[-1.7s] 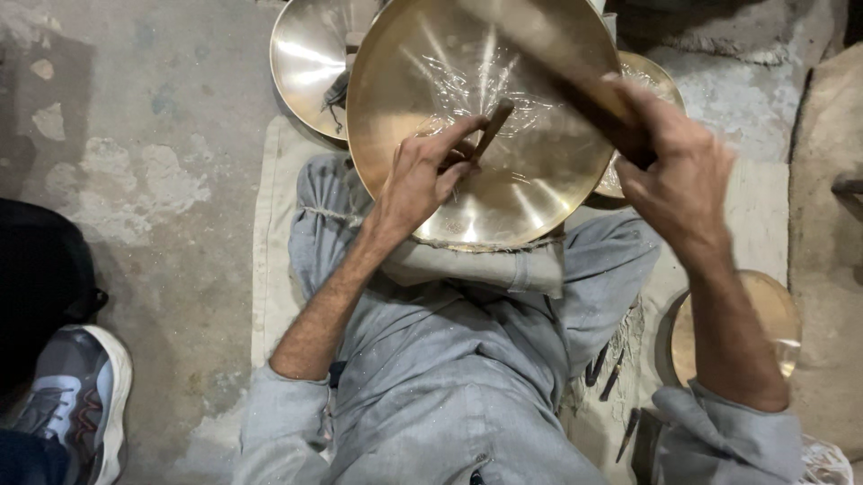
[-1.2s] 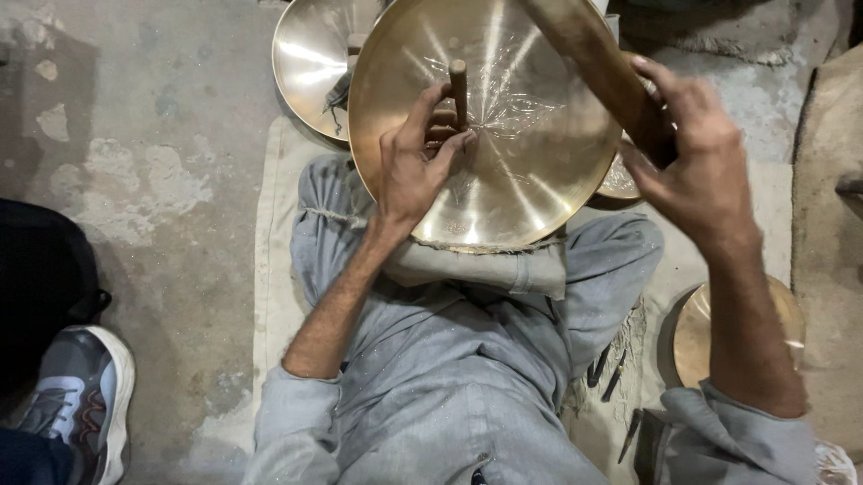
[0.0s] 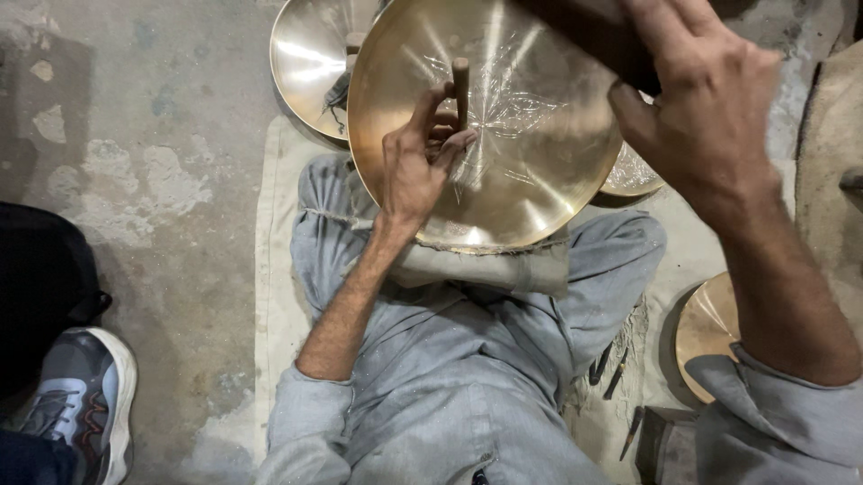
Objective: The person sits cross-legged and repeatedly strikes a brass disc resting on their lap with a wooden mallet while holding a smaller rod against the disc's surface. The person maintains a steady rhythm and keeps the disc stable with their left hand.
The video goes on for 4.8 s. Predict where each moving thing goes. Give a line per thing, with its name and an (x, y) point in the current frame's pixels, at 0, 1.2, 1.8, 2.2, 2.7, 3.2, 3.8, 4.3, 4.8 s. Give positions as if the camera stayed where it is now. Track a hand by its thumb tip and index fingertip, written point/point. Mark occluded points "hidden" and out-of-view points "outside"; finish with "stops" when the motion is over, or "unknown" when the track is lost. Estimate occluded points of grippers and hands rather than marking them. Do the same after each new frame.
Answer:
long wooden mallet stick: (614, 34) (601, 61) (554, 83) (622, 67) (639, 100) (654, 132) (682, 153) (650, 133) (627, 125)
small engraving chisel rod: (461, 97) (470, 111) (477, 114) (479, 115) (517, 117) (537, 135) (539, 136) (534, 130) (525, 129)
left hand: (471, 128)/(456, 89) (475, 144)/(466, 96) (469, 147)/(468, 96) (477, 150)/(475, 104) (503, 135)/(527, 104) (513, 137)/(546, 124) (516, 139)/(552, 123) (505, 142)/(541, 117) (496, 144)/(532, 113)
right hand: (635, 75)/(626, 4) (629, 98)/(628, 29) (619, 117)/(614, 61) (635, 102)/(642, 42) (654, 169)/(677, 104) (643, 203)/(675, 156) (644, 208)/(679, 160) (646, 203)/(674, 145) (653, 184)/(670, 139)

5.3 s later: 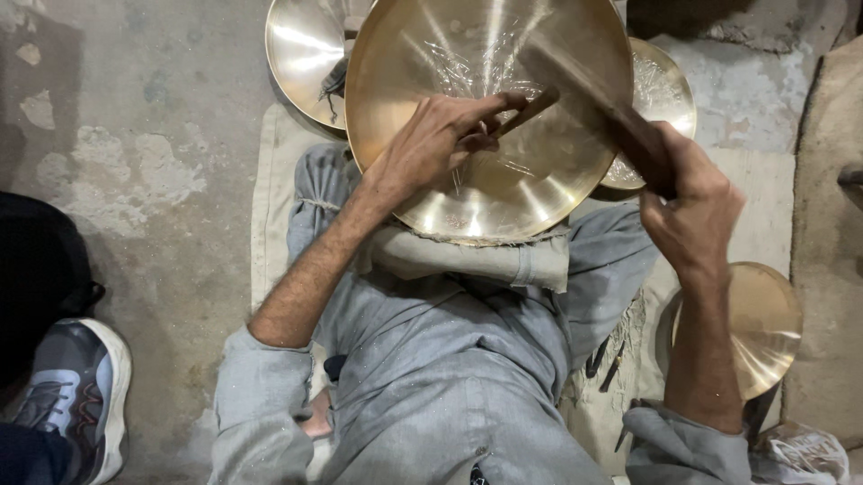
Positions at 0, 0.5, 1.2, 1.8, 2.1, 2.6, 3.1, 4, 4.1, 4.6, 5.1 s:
long wooden mallet stick: (614, 119) (652, 96) (595, 108) (634, 119) (658, 70) (642, 54) (606, 63) (664, 128) (626, 162) (586, 181) (608, 181)
small engraving chisel rod: (519, 117) (517, 116) (503, 110) (468, 86) (467, 86) (472, 87) (474, 91) (508, 117) (513, 123) (518, 152) (518, 129)
left hand: (493, 144)/(523, 97) (493, 146)/(518, 98) (486, 142)/(498, 96) (474, 121)/(465, 71) (474, 117)/(460, 69) (472, 120)/(464, 74) (470, 125)/(466, 81) (481, 140)/(507, 102) (481, 141)/(514, 115) (490, 144)/(516, 141) (488, 138)/(528, 116)
right hand: (651, 180)/(667, 125) (672, 162)/(683, 113) (653, 177)/(653, 113) (584, 203)/(607, 169) (645, 102)/(667, 34) (656, 92)/(646, 15) (668, 105)/(653, 37) (639, 174)/(674, 123) (618, 195)/(657, 143) (598, 231)/(619, 201) (606, 240)/(635, 197)

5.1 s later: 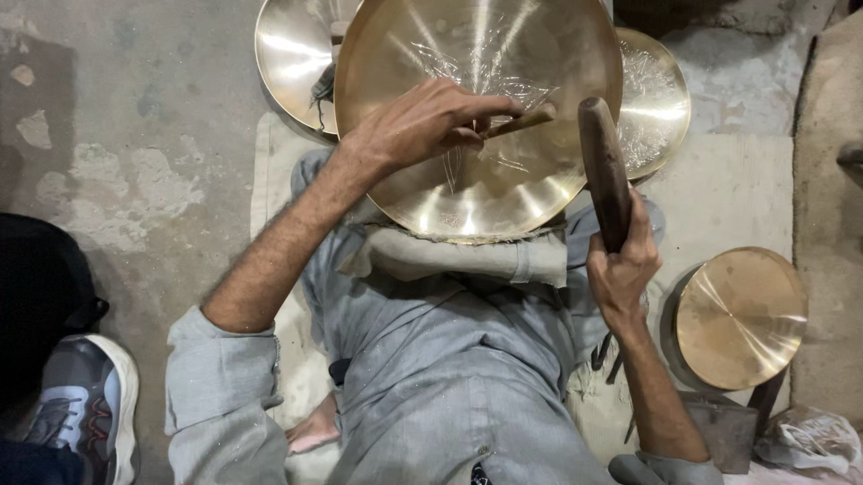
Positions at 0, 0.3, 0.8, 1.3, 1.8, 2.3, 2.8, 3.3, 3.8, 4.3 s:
long wooden mallet stick: (605, 172) (679, 164) (669, 165) (684, 72) (644, 42) (594, 98) (608, 92) (601, 52) (618, 72) (621, 104)
small engraving chisel rod: (512, 125) (514, 134) (515, 131) (494, 101) (457, 90) (496, 109) (493, 107) (464, 92) (477, 98) (476, 94)
left hand: (483, 135)/(522, 111) (480, 135)/(514, 127) (486, 132)/(512, 119) (467, 128)/(486, 91) (463, 125)/(444, 73) (474, 139)/(497, 97) (469, 135)/(491, 98) (458, 127)/(457, 85) (462, 125)/(469, 94) (470, 132)/(469, 80)
right hand: (606, 232)/(634, 187) (600, 217)/(629, 194) (601, 210)/(632, 180) (641, 139)/(666, 71) (666, 86)/(637, 15) (629, 151)/(633, 94) (653, 138)/(656, 83) (657, 94)/(633, 30) (653, 106)/(643, 44) (666, 147)/(650, 76)

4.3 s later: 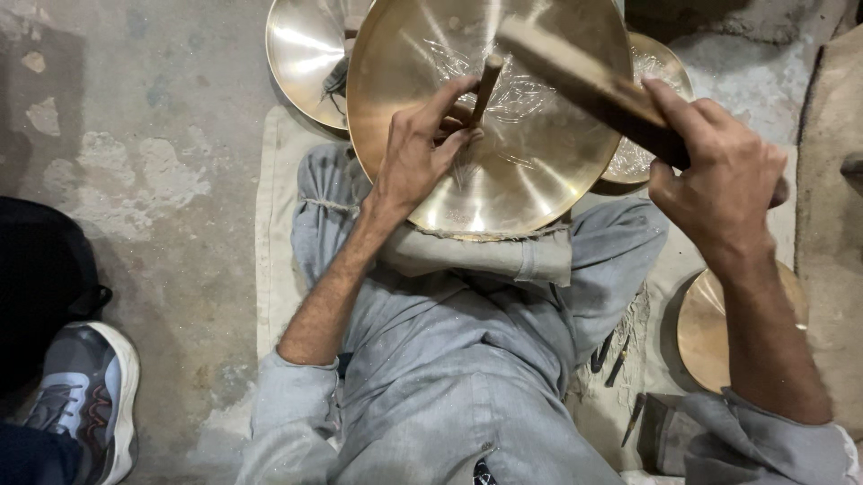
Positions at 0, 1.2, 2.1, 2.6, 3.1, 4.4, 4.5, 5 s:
long wooden mallet stick: (627, 108) (613, 100) (676, 160) (616, 224) (592, 185) (641, 54) (591, 76) (590, 87)
small engraving chisel rod: (483, 94) (495, 98) (519, 144) (517, 169) (521, 148) (475, 96) (475, 94) (482, 103)
left hand: (476, 131)/(476, 79) (477, 130)/(489, 84) (492, 147)/(521, 137) (489, 161)/(516, 160) (493, 158)/(516, 151) (469, 132)/(468, 91) (466, 133)/(467, 88) (464, 138)/(472, 93)
right hand: (671, 152)/(657, 81) (653, 152)/(653, 87) (610, 208)/(640, 177) (604, 227)/(614, 209) (609, 232)/(621, 200) (663, 94)/(642, 24) (653, 104)/(627, 44) (645, 114)/(624, 60)

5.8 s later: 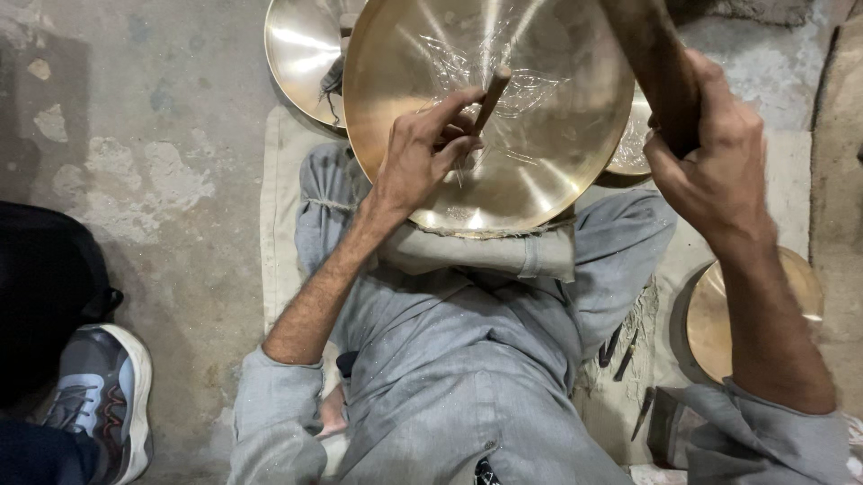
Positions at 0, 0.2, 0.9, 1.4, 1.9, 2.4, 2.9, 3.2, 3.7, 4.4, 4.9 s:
long wooden mallet stick: (658, 70) (633, 78) (611, 165) (621, 229) (630, 191) (644, 226) (639, 192) (621, 127) (637, 64) (632, 105) (628, 84)
small engraving chisel rod: (488, 104) (490, 106) (521, 142) (523, 171) (524, 146) (524, 164) (521, 136) (497, 108) (471, 101) (506, 124) (493, 111)
left hand: (471, 137)/(481, 94) (473, 140)/(483, 98) (491, 150)/(521, 133) (491, 172)/(523, 164) (488, 149)/(519, 140) (499, 155)/(522, 149) (482, 149)/(511, 132) (481, 134)/(497, 95) (472, 132)/(464, 89) (488, 153)/(512, 104) (475, 142)/(486, 99)
right hand: (674, 132)/(676, 62) (672, 121)/(670, 69) (622, 214)/(643, 184) (606, 227)/(628, 216) (621, 234)/(645, 208) (609, 226)/(631, 209) (622, 202)/(648, 171) (655, 153)/(668, 98) (655, 99)/(642, 26) (660, 168)/(671, 108) (667, 121)/(667, 67)

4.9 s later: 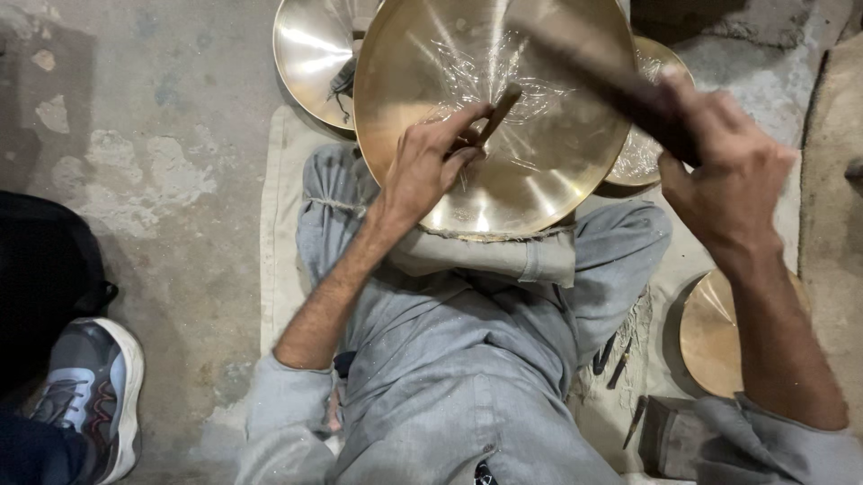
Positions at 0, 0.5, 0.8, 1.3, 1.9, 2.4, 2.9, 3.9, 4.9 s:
long wooden mallet stick: (627, 97) (610, 80) (587, 61) (589, 66) (608, 98) (608, 99) (702, 127) (622, 136) (681, 111)
small engraving chisel rod: (495, 119) (463, 116) (463, 120) (467, 122) (471, 124) (475, 126) (444, 94) (539, 112) (534, 110)
left hand: (475, 148)/(488, 107) (460, 150)/(455, 104) (471, 149)/(456, 110) (472, 153)/(460, 112) (469, 156)/(463, 111) (467, 158)/(467, 115) (460, 122)/(439, 75) (513, 123)/(551, 98) (505, 133)/(539, 100)
right hand: (663, 134)/(665, 83) (655, 108)/(631, 49) (627, 97)/(616, 31) (631, 97)/(619, 31) (634, 118)/(623, 44) (658, 124)/(629, 60) (615, 204)/(637, 168) (632, 202)/(661, 155) (670, 183)/(698, 133)

